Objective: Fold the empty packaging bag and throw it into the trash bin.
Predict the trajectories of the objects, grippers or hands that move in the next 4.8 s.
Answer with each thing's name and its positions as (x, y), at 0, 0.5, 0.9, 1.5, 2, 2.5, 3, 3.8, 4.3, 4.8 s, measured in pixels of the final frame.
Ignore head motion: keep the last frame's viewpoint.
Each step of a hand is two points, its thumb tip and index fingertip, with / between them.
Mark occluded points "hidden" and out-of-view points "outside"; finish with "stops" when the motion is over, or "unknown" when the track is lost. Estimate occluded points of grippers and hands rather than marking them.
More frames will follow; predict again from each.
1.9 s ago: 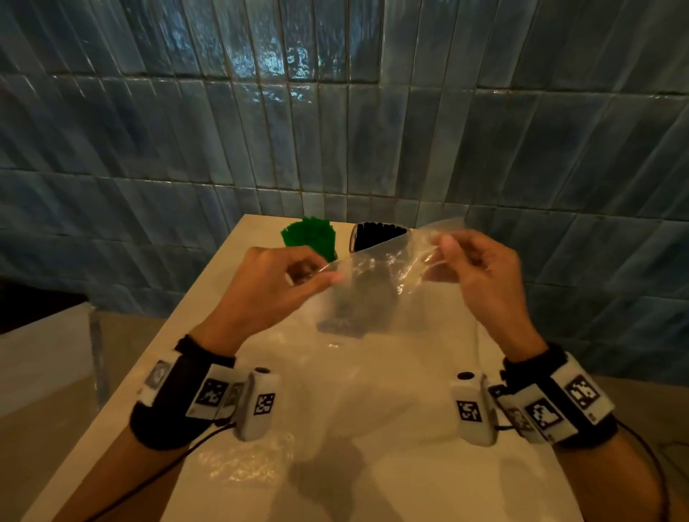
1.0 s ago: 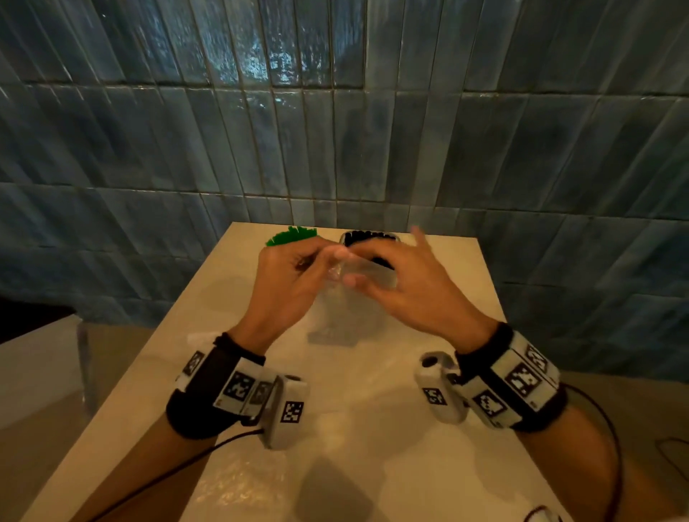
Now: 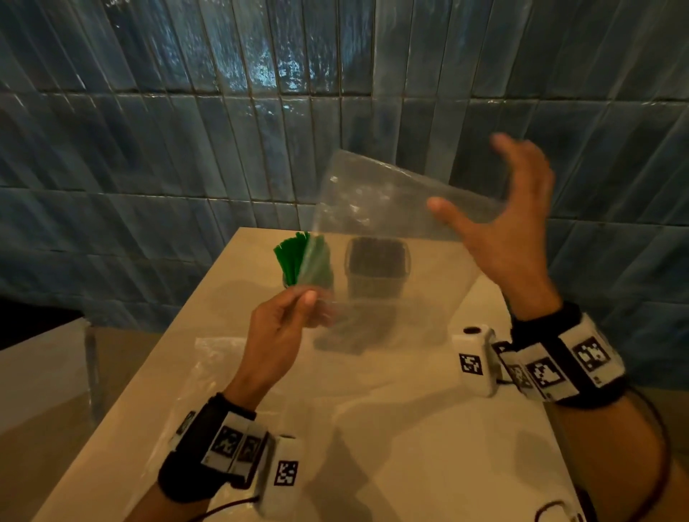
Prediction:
clear plastic bag: (393, 253) (359, 272) (373, 330) (401, 408) (417, 445) stops
clear plastic bag: (221, 404) (221, 404) (221, 404) (221, 404) (242, 415) (230, 389) (282, 390) (324, 360) (375, 292) (407, 282)
left hand: (313, 291)/(330, 295) (255, 279)/(278, 284) (304, 298)/(296, 255) (351, 411)/(331, 371) (196, 402)/(166, 396) (187, 362)/(186, 361) (228, 344)/(228, 328) (270, 272)/(273, 268) (254, 281)/(263, 285) (333, 325)/(327, 312)
right hand: (432, 202)/(487, 141) (466, 288)/(454, 289) (480, 265)/(461, 258) (454, 399)/(463, 370) (463, 418)/(484, 395) (396, 359)/(403, 316) (335, 276)/(328, 274) (363, 296)/(354, 293) (453, 264)/(438, 266) (521, 223)/(492, 230)

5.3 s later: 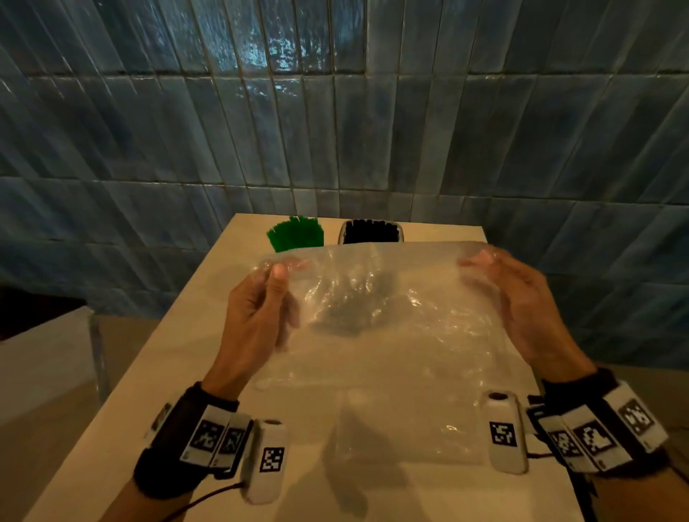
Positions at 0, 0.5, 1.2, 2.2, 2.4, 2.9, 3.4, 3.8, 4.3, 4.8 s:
clear plastic bag: (409, 428) (409, 428) (409, 428) (410, 413) (407, 416) (389, 419) (378, 331) (373, 345) (393, 388) (380, 366)
clear plastic bag: (382, 314) (424, 290) (419, 399) (409, 411) (407, 415) (389, 416) (378, 328) (373, 344) (394, 386) (380, 363)
left hand: (278, 267)/(305, 264) (336, 335)/(337, 273) (364, 413)/(359, 367) (350, 413)/(353, 400) (359, 443)/(351, 406) (381, 408)/(356, 339) (363, 334)/(375, 324) (345, 333)/(363, 332) (326, 339)/(343, 350) (366, 370)/(363, 357)
right hand: (486, 258)/(458, 259) (537, 234)/(520, 232) (467, 378)/(473, 363) (461, 414)/(473, 381) (455, 414)/(481, 386) (427, 377)/(424, 362) (407, 330)/(417, 314) (415, 329)/(402, 330) (425, 346)/(421, 340) (437, 344)/(436, 350)

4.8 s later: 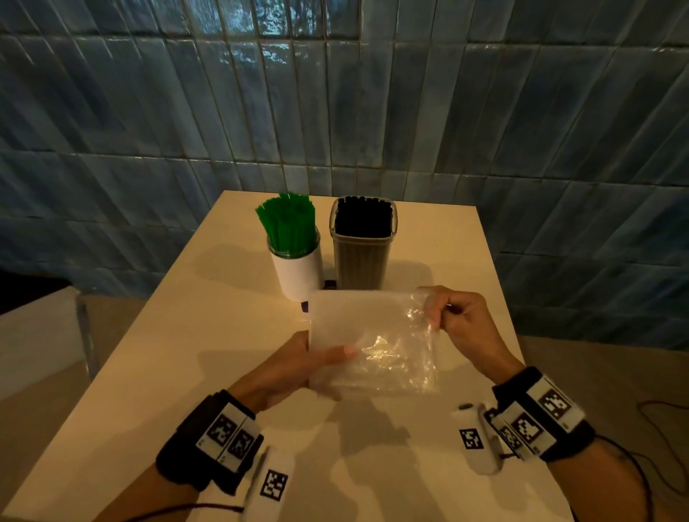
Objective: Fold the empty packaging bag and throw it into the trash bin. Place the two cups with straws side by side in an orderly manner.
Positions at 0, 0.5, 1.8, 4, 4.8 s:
clear plastic bag: (372, 342) (360, 320) (339, 329) (534, 491) hidden
clear plastic bag: (372, 340) (360, 320) (346, 327) (534, 491) hidden
left hand: (358, 348)/(355, 335) (343, 329)/(341, 321) (310, 326)/(315, 292) unknown
right hand: (429, 322)/(428, 327) (394, 334)/(390, 299) (374, 334)/(362, 310) unknown

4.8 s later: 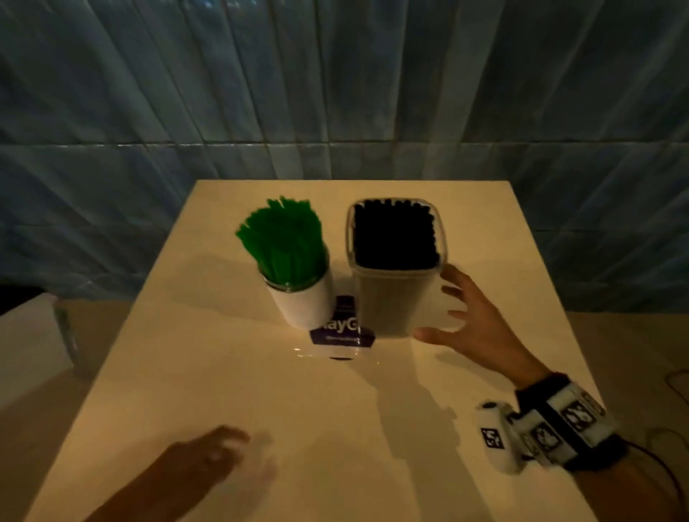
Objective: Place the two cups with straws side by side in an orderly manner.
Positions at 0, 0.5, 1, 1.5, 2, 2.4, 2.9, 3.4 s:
white cup of green straws: (292, 266) (300, 255) (247, 194) (245, 148) (255, 148) stops
clear container of black straws: (393, 267) (388, 258) (344, 193) (322, 138) (313, 139) (315, 139) (319, 141) (321, 143)

